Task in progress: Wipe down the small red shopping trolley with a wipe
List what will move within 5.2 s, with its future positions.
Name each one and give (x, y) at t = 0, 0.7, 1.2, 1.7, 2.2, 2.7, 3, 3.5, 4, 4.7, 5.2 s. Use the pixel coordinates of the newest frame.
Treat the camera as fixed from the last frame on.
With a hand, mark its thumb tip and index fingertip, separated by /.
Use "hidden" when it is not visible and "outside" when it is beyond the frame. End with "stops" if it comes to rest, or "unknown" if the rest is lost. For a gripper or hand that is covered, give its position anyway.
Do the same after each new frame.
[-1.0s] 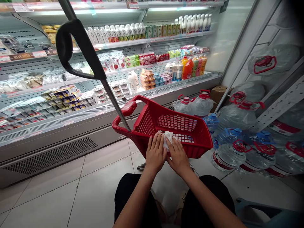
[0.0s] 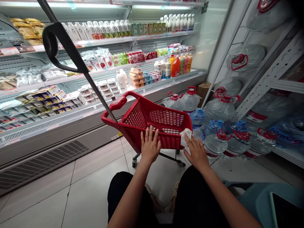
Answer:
small red shopping trolley: (152, 124) (150, 131) (153, 129) (158, 129) (161, 128) (160, 130) (160, 130) (157, 131) (156, 132) (159, 130) (161, 128)
white wipe: (185, 136) (181, 140) (170, 147) (172, 160) (182, 157) (183, 156) (173, 160) (164, 169) (181, 153) (168, 145) (163, 146)
left hand: (159, 141)/(158, 129) (162, 148)/(164, 136) (162, 150)/(165, 138) (165, 152)/(160, 141) (171, 158)/(164, 145) (159, 158)/(157, 145) (162, 163)/(162, 150) (156, 163)/(156, 150) (146, 163)/(152, 151) (147, 160)/(152, 146) (144, 157)/(145, 145)
right hand: (185, 148)/(184, 135) (180, 151)/(179, 138) (171, 162)/(169, 147) (171, 177)/(170, 162) (180, 171)/(180, 156) (181, 169)/(180, 156) (178, 171)/(171, 160) (171, 181)/(163, 170) (184, 165)/(179, 154) (173, 153)/(165, 146) (168, 154)/(160, 147)

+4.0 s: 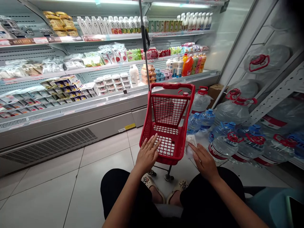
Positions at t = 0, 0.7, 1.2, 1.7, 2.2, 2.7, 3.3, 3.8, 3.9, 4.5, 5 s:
small red shopping trolley: (167, 122) (170, 121) (172, 119) (177, 120) (183, 122) (188, 124) (180, 126) (172, 126) (172, 126) (172, 124) (171, 121)
white wipe: (190, 144) (178, 135) (173, 135) (163, 140) (167, 137) (183, 134) (198, 130) (223, 120) (210, 124) (197, 123) (183, 124)
left hand: (155, 150)/(162, 139) (156, 148)/(161, 135) (153, 144)/(155, 133) (153, 143)/(153, 131) (160, 146)/(163, 134) (173, 146)/(173, 133) (179, 143)/(177, 130) (184, 146)/(182, 131) (185, 145)/(182, 130) (169, 145)/(166, 131) (160, 144)/(158, 132)
right hand: (193, 156)/(189, 144) (183, 143)/(175, 136) (178, 144)/(170, 136) (168, 149)/(161, 138) (169, 149)/(165, 138) (185, 145)/(182, 134) (199, 142)/(196, 130) (221, 133)/(220, 119) (208, 136)/(208, 122) (193, 137)/(194, 123) (181, 137)/(180, 125)

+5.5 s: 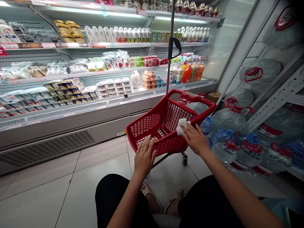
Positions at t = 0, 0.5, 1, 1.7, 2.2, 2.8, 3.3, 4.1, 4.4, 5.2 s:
small red shopping trolley: (169, 125) (168, 124) (168, 125) (167, 124) (161, 126) (160, 125) (162, 123) (164, 120) (164, 120) (168, 120)
white wipe: (182, 126) (168, 136) (171, 138) (179, 121) (170, 134) (173, 124) (173, 145) (171, 142) (167, 145) (183, 141)
left hand: (155, 150)/(155, 139) (156, 154)/(154, 141) (162, 162)/(163, 148) (163, 159)/(165, 146) (171, 168)/(171, 153) (153, 153)/(151, 136) (166, 152)/(162, 136) (162, 149)/(162, 137) (161, 149)/(161, 135) (178, 150)/(179, 136)
right hand: (183, 134)/(179, 126) (170, 145)/(166, 135) (173, 148)/(169, 137) (178, 128)/(177, 121) (175, 142)/(168, 136) (175, 131)/(171, 125) (172, 158)/(169, 146) (170, 156)/(168, 143) (168, 159)/(163, 147) (179, 155)/(180, 142)

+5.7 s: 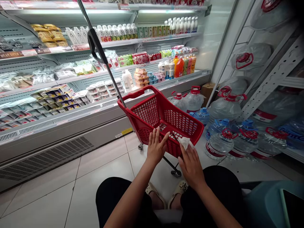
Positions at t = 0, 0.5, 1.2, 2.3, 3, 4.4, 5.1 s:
small red shopping trolley: (161, 122) (162, 123) (165, 125) (168, 126) (170, 126) (166, 126) (162, 126)
white wipe: (185, 143) (200, 144) (191, 136) (141, 125) (179, 132) (171, 131) (173, 133)
left hand: (165, 143)/(169, 132) (157, 141)/(165, 129) (155, 141)/(163, 128) (155, 136)/(158, 120) (159, 137)/(159, 125) (162, 144)/(166, 131) (163, 146)/(168, 133)
right hand: (179, 157)/(181, 143) (191, 156)/(195, 142) (184, 148)/(187, 135) (144, 142)/(141, 129) (174, 145)/(174, 132) (169, 145)/(169, 132) (171, 148)/(171, 134)

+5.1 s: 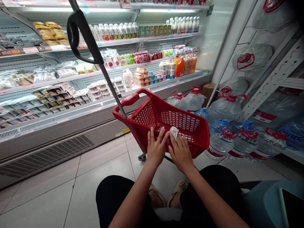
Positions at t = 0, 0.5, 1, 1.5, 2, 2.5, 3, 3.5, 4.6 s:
small red shopping trolley: (162, 125) (157, 124) (155, 122) (156, 123) (156, 122) stops
white wipe: (174, 132) (183, 140) (178, 142) (179, 146) (170, 151) (175, 143) (189, 137) (172, 144) (184, 140)
left hand: (163, 145)/(169, 132) (162, 147)/(166, 132) (159, 145)/(162, 131) (159, 143)/(157, 134) (163, 149)/(161, 136) (151, 147)/(153, 135) (152, 147)/(155, 136) (152, 147)/(155, 136) (159, 151)/(162, 138)
right hand: (171, 146)/(172, 133) (178, 154)/(179, 140) (176, 158)/(175, 143) (181, 158)/(177, 146) (174, 165)/(170, 153) (179, 152)/(174, 146) (193, 140)/(188, 134) (177, 154)/(167, 146) (185, 149)/(175, 142)

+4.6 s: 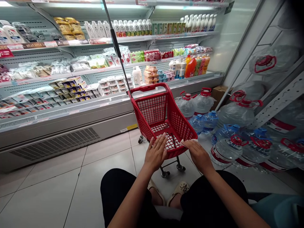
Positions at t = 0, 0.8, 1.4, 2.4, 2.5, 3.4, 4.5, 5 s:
small red shopping trolley: (161, 119) (164, 122) (173, 122) (184, 130) (185, 130) (178, 124) (175, 124) (173, 125)
white wipe: (191, 141) (173, 147) (173, 141) (190, 136) (192, 137) (163, 136) (187, 127) (190, 128)
left hand: (165, 149)/(168, 137) (156, 147)/(154, 135) (165, 158)/(160, 139) (153, 147)/(150, 134) (154, 147)/(150, 134) (147, 143)/(143, 131) (165, 144)/(167, 130) (160, 145)/(163, 130)
right hand: (191, 150)/(181, 142) (180, 155)/(170, 149) (176, 152)/(167, 145) (196, 147)/(187, 137) (199, 147)/(191, 136) (169, 144)/(159, 135) (194, 135)/(183, 125) (199, 136)/(187, 125)

